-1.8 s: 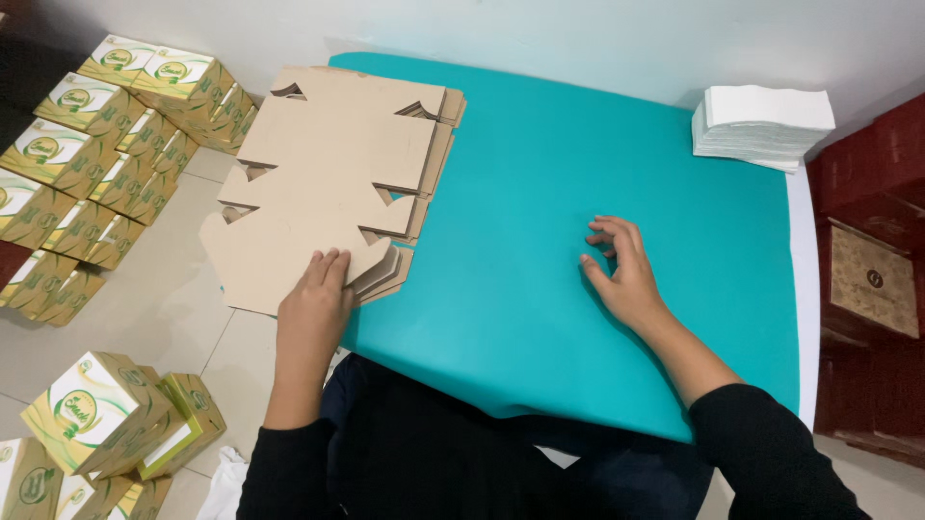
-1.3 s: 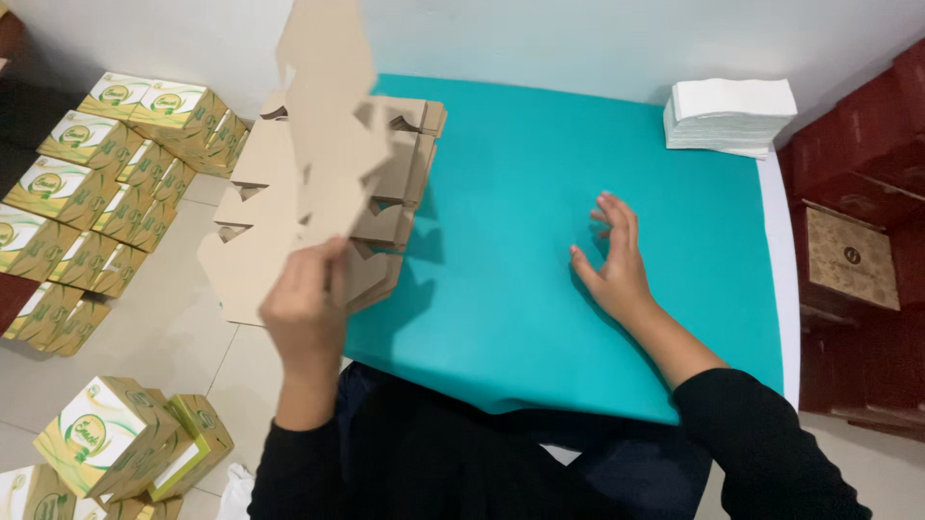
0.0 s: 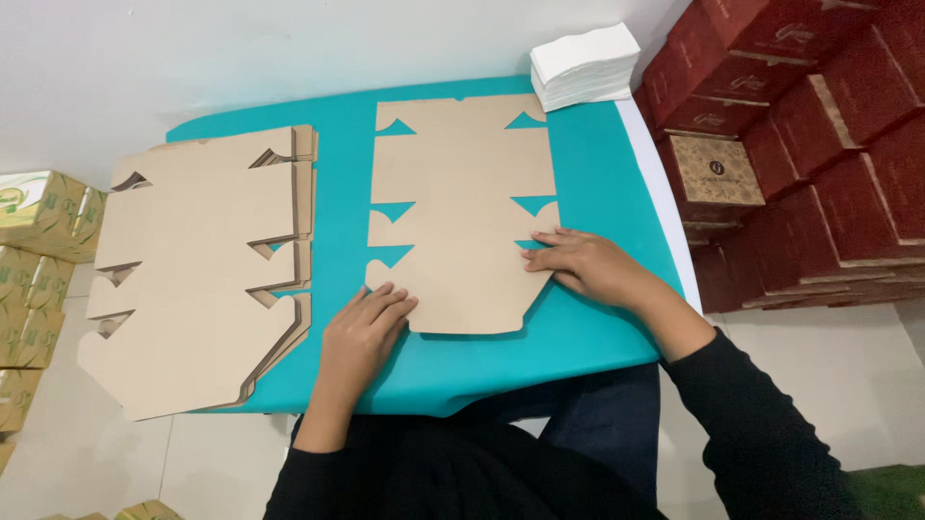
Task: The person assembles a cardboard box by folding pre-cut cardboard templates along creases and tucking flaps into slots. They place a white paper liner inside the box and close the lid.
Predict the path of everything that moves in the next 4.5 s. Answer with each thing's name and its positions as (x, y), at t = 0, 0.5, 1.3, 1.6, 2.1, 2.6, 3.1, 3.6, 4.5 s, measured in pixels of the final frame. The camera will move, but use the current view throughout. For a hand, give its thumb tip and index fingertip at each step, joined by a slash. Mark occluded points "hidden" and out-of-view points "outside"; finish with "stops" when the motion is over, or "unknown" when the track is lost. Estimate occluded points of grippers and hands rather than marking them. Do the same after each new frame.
die-cut cardboard box template with red printed side: (462, 211) (455, 201) stops
left hand: (404, 313)/(415, 302) (402, 229)/(395, 223) (435, 244)/(396, 202) (435, 255)/(422, 215) (430, 262)/(418, 218) (422, 263)/(383, 229) (372, 246)/(376, 232) (398, 236)/(392, 239) (450, 267)/(448, 241)
right hand: (550, 272)/(528, 270) (522, 226)/(527, 232) (491, 243)/(471, 222) (447, 295)/(435, 260) (505, 283)/(490, 256) (535, 257)/(565, 194) (544, 211)/(532, 218) (527, 177)/(531, 176) (520, 181)/(535, 153)

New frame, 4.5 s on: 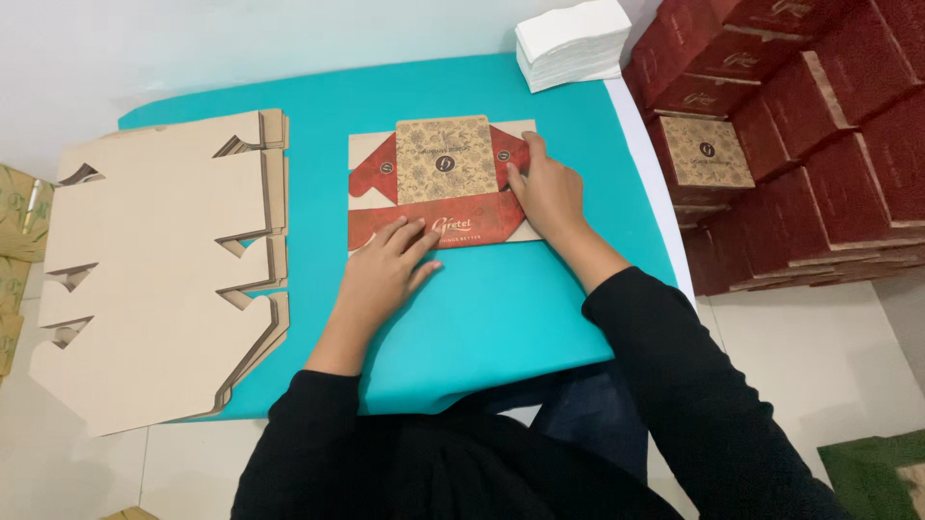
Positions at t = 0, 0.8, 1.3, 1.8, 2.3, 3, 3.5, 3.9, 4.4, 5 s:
die-cut cardboard box template with red printed side: (445, 188) (446, 190) (445, 192) (444, 188) (452, 188) (444, 149) (439, 172) (438, 181) (442, 177) (446, 177)
left hand: (439, 262)/(437, 235) (446, 283)/(438, 245) (457, 299)/(421, 246) (416, 262)/(360, 205) (403, 251)/(365, 227) (357, 244)/(328, 192) (346, 210)/(348, 213) (355, 214)/(327, 189) (409, 238)/(419, 222) (426, 260)/(421, 219)
right hand: (511, 169)/(526, 139) (446, 272)/(437, 244) (483, 270)/(472, 244) (500, 265)/(490, 241) (519, 238)/(564, 167) (542, 128)/(534, 143) (534, 153)/(529, 132) (511, 177)/(518, 184) (510, 198)/(536, 173) (445, 290)/(428, 271)

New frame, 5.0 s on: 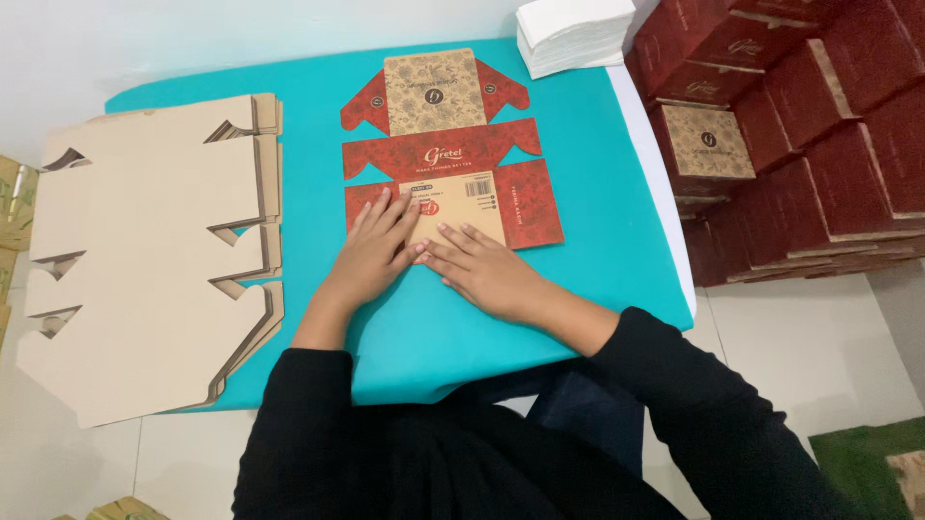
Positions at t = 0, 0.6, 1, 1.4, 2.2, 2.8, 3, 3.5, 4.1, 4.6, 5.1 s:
die-cut cardboard box template with red printed side: (445, 163) (444, 166) (444, 164) (449, 163) (430, 99) (421, 202) (450, 214) (466, 192) (458, 184) stops
left hand: (424, 249)/(419, 207) (422, 261)/(422, 210) (411, 263)/(398, 205) (379, 145)/(347, 130) (362, 86)/(351, 77) (297, 207)/(294, 155) (287, 237)/(277, 186) (342, 280)/(359, 265) (351, 269)/(355, 264) (344, 252)/(332, 233) (343, 257)/(343, 250)
right hand: (443, 279)/(426, 260) (475, 279)/(465, 257) (526, 272)/(513, 249) (531, 270)/(516, 250) (553, 213)/(577, 140) (524, 227)/(498, 209) (534, 256)/(511, 239) (506, 284)/(516, 246) (406, 262)/(402, 239) (399, 249)/(411, 245) (399, 253)/(382, 242)

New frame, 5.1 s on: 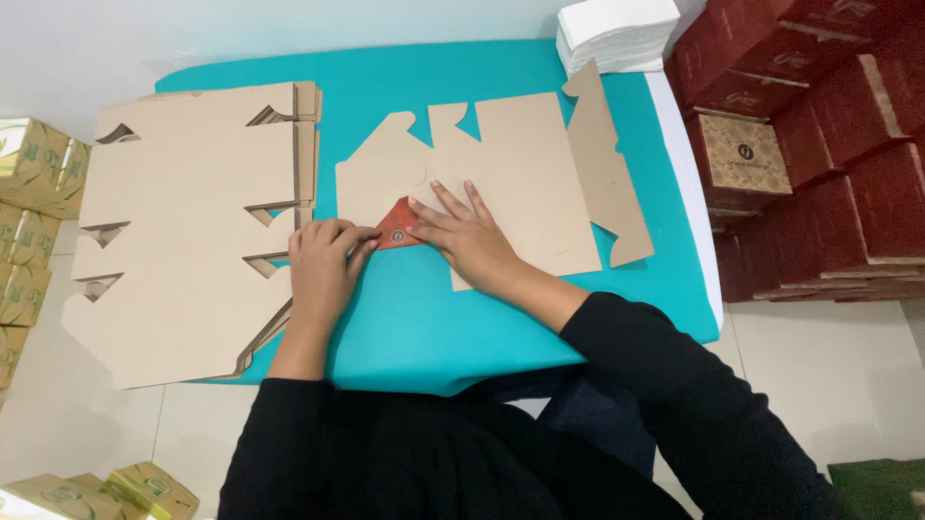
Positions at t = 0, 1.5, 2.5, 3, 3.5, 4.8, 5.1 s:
left hand: (374, 244)/(374, 238) (419, 267)/(386, 246) (466, 301)/(412, 239) (472, 303)/(453, 231) stops
right hand: (429, 244)/(413, 232) (455, 258)/(440, 236) (484, 275)/(485, 254) (480, 199)/(481, 192) (464, 244)/(459, 224) (470, 252)/(464, 229) (469, 252)/(465, 230)

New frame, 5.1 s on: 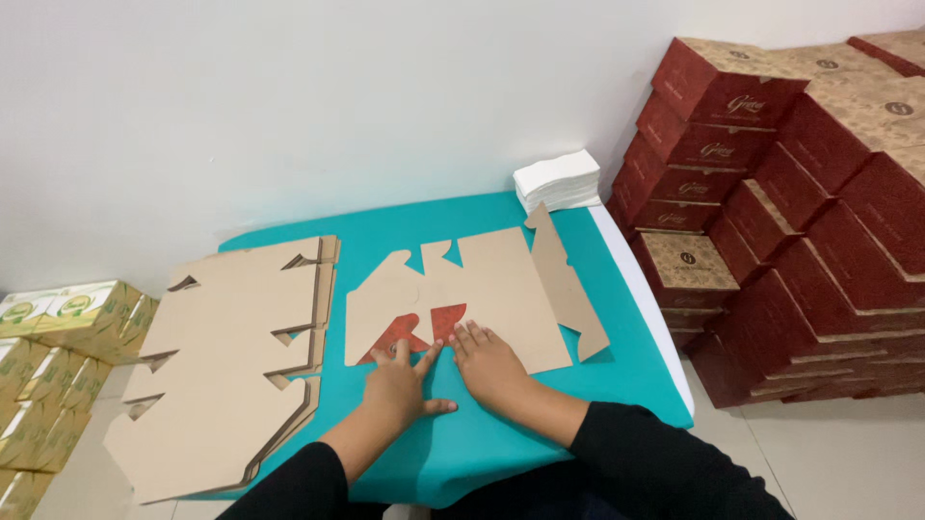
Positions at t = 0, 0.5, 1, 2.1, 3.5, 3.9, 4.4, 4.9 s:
left hand: (456, 408)/(439, 341) (457, 399)/(436, 348) (455, 393)/(431, 349) (505, 393)/(461, 341) (511, 403)/(499, 343) (516, 410)/(500, 343) stops
right hand: (456, 358)/(452, 341) (473, 358)/(479, 341) (473, 357)/(482, 341) (537, 384)/(534, 332) (524, 329)/(520, 318) (500, 355)/(493, 334) (505, 347)/(499, 332) (513, 343)/(513, 339)

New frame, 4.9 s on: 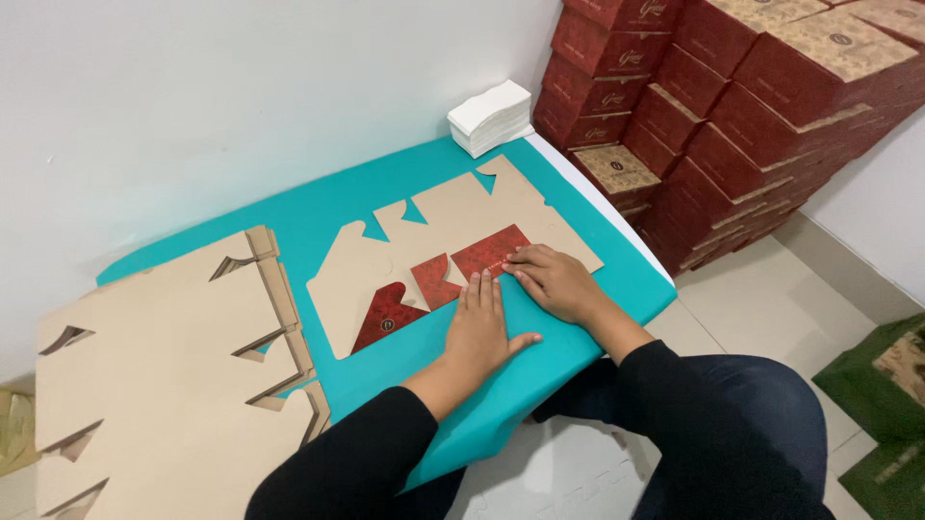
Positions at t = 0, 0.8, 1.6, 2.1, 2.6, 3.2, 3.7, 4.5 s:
left hand: (539, 340)/(495, 284) (545, 328)/(495, 278) (537, 322)/(492, 276) (562, 297)/(518, 261) (569, 301)/(527, 255) (566, 296)/(537, 262) (566, 294)/(536, 262) (389, 335)/(368, 324)
right hand: (515, 275)/(510, 274) (513, 254)/(525, 267) (569, 240)/(565, 221) (587, 248)/(569, 239) (561, 237)/(570, 234) (547, 262)/(541, 254) (574, 249)/(567, 242) (557, 230)/(569, 206)

